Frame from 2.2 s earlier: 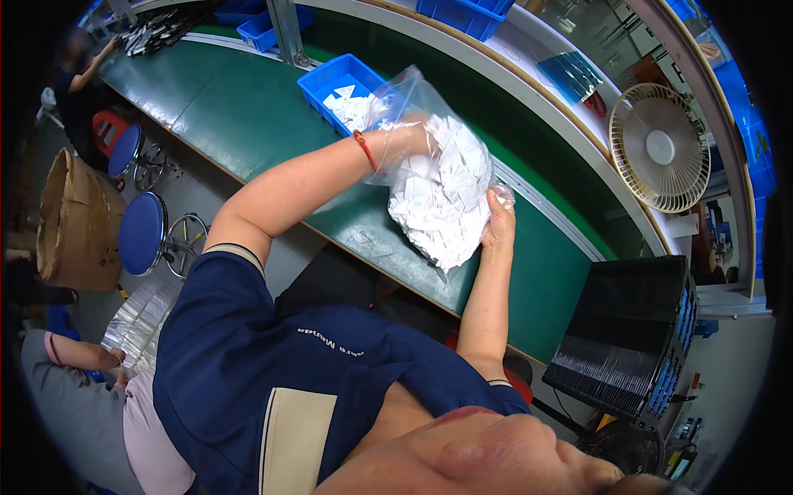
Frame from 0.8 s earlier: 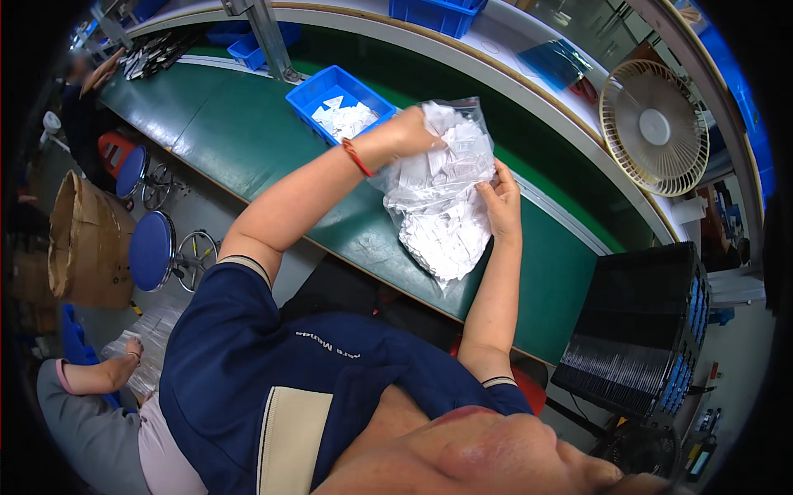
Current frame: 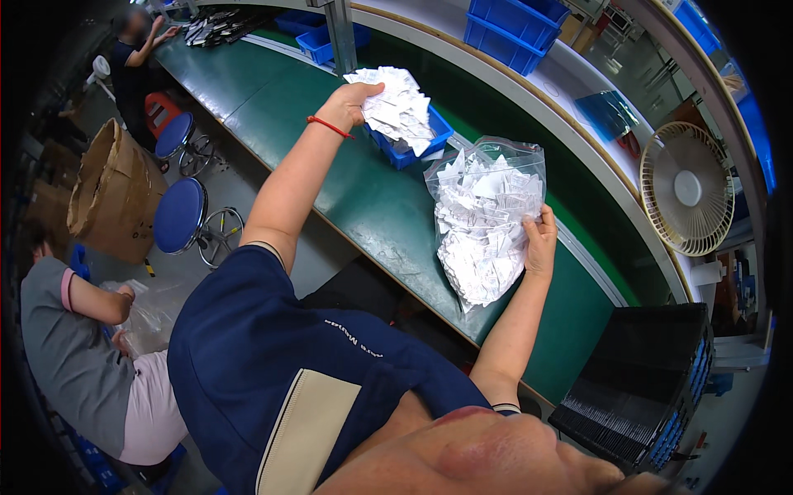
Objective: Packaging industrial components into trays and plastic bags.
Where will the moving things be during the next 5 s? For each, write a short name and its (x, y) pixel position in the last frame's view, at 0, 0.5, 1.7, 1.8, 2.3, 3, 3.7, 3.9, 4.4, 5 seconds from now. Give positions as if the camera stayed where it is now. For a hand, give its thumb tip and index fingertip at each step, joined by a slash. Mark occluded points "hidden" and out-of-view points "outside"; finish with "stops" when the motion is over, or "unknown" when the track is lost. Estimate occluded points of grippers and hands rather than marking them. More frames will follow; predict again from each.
clear zip bag of white triangular pieces: (484, 223) (485, 224) (478, 230) (477, 230) (478, 234) (476, 229) (473, 238) (475, 240) (473, 239) (471, 235)
handful of white triangular pieces: hidden hidden (488, 163) (490, 161) (483, 144) (399, 113) (395, 112) (395, 112) (395, 112) hidden
handful of white triangular pieces: hidden hidden hidden hidden hidden hidden hidden (484, 196) (465, 170) (404, 121)
left hand: (386, 84)/(393, 84) (406, 99)/(388, 89) (499, 172)/(491, 168) (498, 166)/(493, 165) (484, 136)/(491, 131) (406, 91)/(407, 96) (469, 212)/(481, 183) (470, 210)/(486, 187) (467, 165)/(477, 148) (397, 105)/(391, 92)
right hand: (524, 218)/(531, 202) (525, 219)/(531, 203) (518, 220)/(522, 207) (518, 219)/(522, 207) (518, 220)/(521, 208) (518, 220)/(520, 207) (513, 221)/(514, 207) stops

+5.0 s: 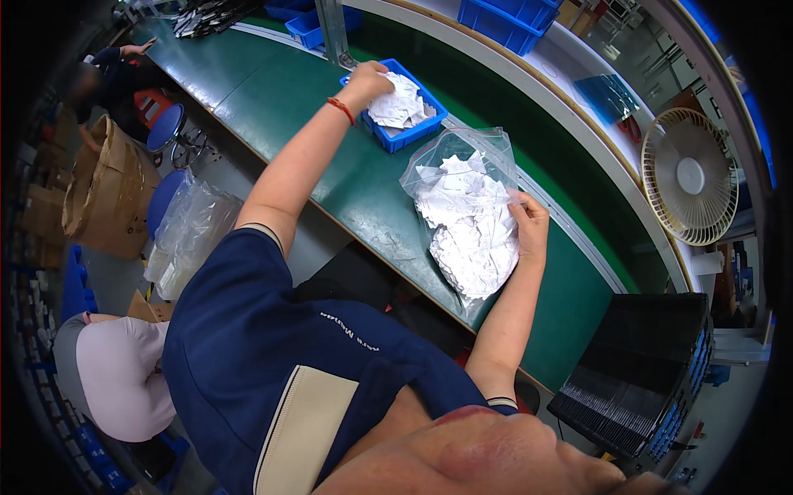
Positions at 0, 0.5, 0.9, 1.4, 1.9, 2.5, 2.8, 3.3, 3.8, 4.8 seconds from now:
clear zip bag of white triangular pieces: (467, 219) (467, 220) (466, 220) (476, 216) (516, 221) (501, 207) (454, 188) (415, 109) outside outside
single white triangular piece: hidden hidden hidden hidden hidden (424, 174) (424, 174) (424, 174) (424, 174) (419, 195)
left hand: (392, 87)/(385, 73) (411, 95)/(402, 63) (420, 115)/(412, 89) (434, 166)/(433, 158) (526, 147)/(538, 147) (467, 258)/(471, 183) (416, 181)/(440, 176) (393, 142)/(406, 111) outside (410, 117)/(406, 91)
right hand: (508, 204)/(508, 192) (509, 204)/(510, 193) (510, 206)/(509, 195) (529, 206)/(525, 198) (556, 232)/(573, 182) (520, 179)/(525, 170) (447, 187)/(425, 151) (389, 185)/(416, 112) (450, 215)/(475, 186) (390, 253)/(402, 218)

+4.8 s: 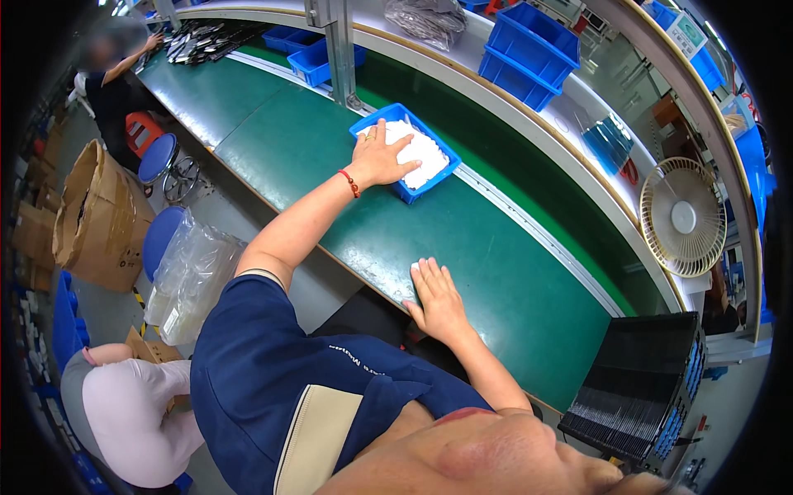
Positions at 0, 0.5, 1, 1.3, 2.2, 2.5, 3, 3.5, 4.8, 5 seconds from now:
single white triangular piece: (442, 254) (443, 271) hidden hidden hidden hidden hidden hidden hidden hidden
orange-handled scissors: (628, 171) (628, 171) (628, 171) (628, 171) (616, 156) (609, 178) (492, 247) (496, 248) (331, 321) (335, 318)
plastic-wrapped stack of clear trays: hidden hidden hidden hidden hidden hidden (239, 385) (239, 382) (284, 323) (293, 316)
left hand: (420, 166)/(413, 137) (403, 128)/(382, 104) (340, 143)/(330, 124) (360, 215)/(354, 196) (369, 226)/(362, 214) (369, 228)/(365, 215) (326, 334)/(319, 324) (253, 363)/(232, 353) (311, 303)/(310, 302) (328, 312)/(316, 296)
right hand: (407, 303)/(418, 268) (446, 287)/(446, 274) (423, 172)/(425, 164) (562, 193)/(566, 181) (610, 163)/(608, 165) (612, 202)/(613, 186) (502, 262)/(503, 261) (505, 254)/(507, 241) (333, 299)/(336, 334) (339, 295)/(339, 331)

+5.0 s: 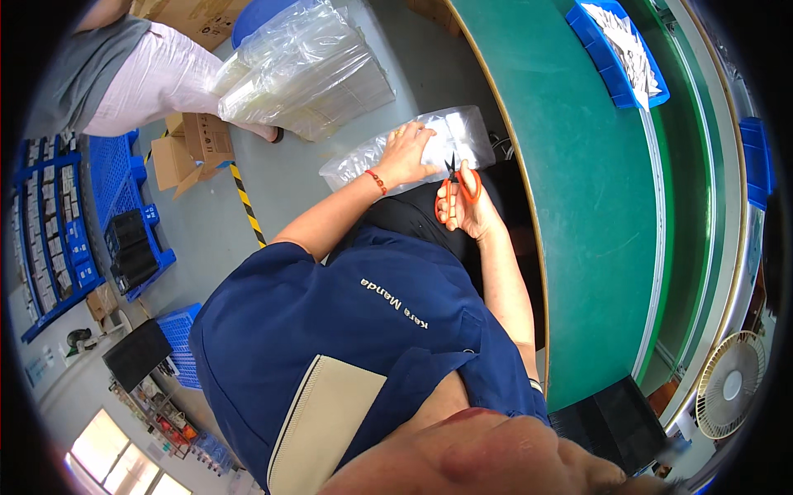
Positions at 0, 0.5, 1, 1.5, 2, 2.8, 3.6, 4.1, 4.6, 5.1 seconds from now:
orange-handled scissors: (455, 183) (465, 185) (464, 184) (468, 182) (453, 156) (468, 165) (467, 164) (457, 160) (465, 160) (438, 161)
plastic-wrapped stack of clear trays: (406, 152) (409, 153) (398, 134) (387, 132) (339, 166) (312, 211) (340, 181) (406, 145) (423, 144) (384, 134)
left hand: (436, 167)/(434, 143) (428, 155)/(426, 150) (413, 126)/(409, 121) (390, 118)/(386, 112) (249, 196)/(249, 184) (342, 165)/(342, 165) (290, 203)/(285, 203) (336, 161)/(331, 161) (365, 152)/(359, 158) (317, 137)/(313, 141)
right hand: (470, 161)/(443, 196) (480, 166)/(454, 198) (479, 163)/(453, 196) (480, 166)/(457, 191) (436, 155)/(437, 160) (458, 162)/(452, 166) (458, 155)/(448, 158) (447, 145)/(446, 150) (468, 142)/(459, 149) (429, 144)/(430, 174)

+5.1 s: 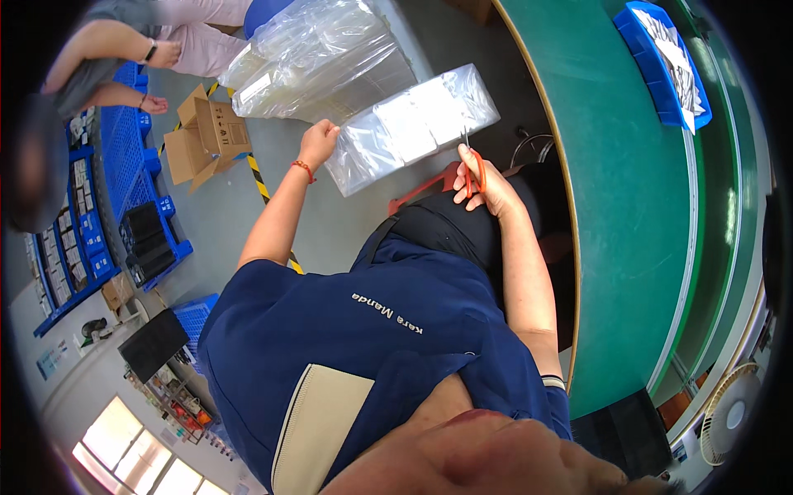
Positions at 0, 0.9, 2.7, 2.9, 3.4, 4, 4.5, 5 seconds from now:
orange-handled scissors: (472, 165) (449, 162) (444, 165) (467, 140) (441, 138) (453, 139) (448, 169) (444, 166)
plastic-wrapped stack of clear trays: (411, 130) (413, 130) (414, 139) (416, 137) (419, 150) (419, 150) (412, 157) (412, 157)
left hand: (339, 131)/(335, 135) (420, 135)/(417, 133) (419, 151)/(417, 149) (420, 152)/(423, 149) (425, 165)/(428, 163) (419, 181)/(421, 176) (425, 193)/(422, 191) (428, 196)/(430, 190)
right hand: (462, 146)/(462, 176) (436, 145)/(447, 176) (427, 155)/(447, 176) (449, 148)/(473, 148) (445, 148)/(453, 138) (451, 147)/(467, 141) (428, 173)/(466, 182) (420, 178)/(456, 175)

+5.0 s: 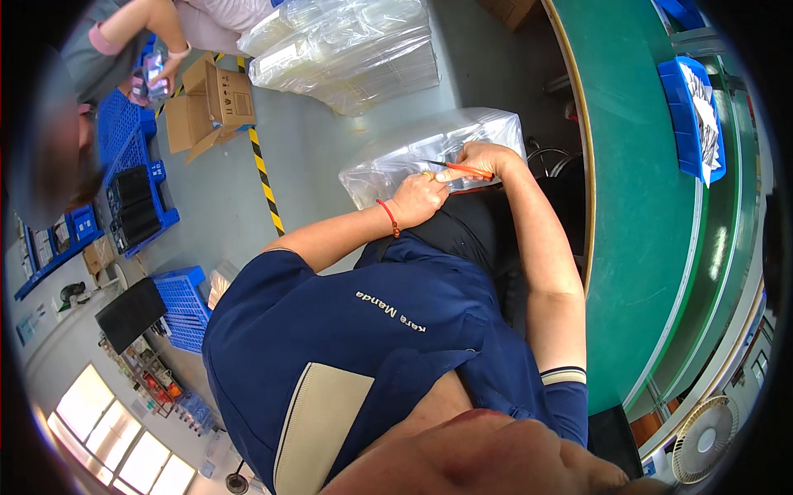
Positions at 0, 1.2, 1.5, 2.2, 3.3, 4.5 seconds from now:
orange-handled scissors: (462, 168) (411, 174) (502, 177) (465, 182) (478, 154) (706, 316)
plastic-wrapped stack of clear trays: (431, 155) (439, 152) (443, 148) (452, 159) (456, 159) (460, 143)
left hand: (441, 196)/(444, 191) (448, 208)/(455, 201) (450, 184)/(465, 176) (465, 135)/(472, 129) (463, 137)/(466, 135) (461, 114)/(458, 105)
right hand: (438, 178)/(472, 179) (406, 193)/(431, 173) (496, 156)/(478, 176) (476, 155)/(449, 189) (487, 134)/(466, 158) (701, 327)/(705, 327)

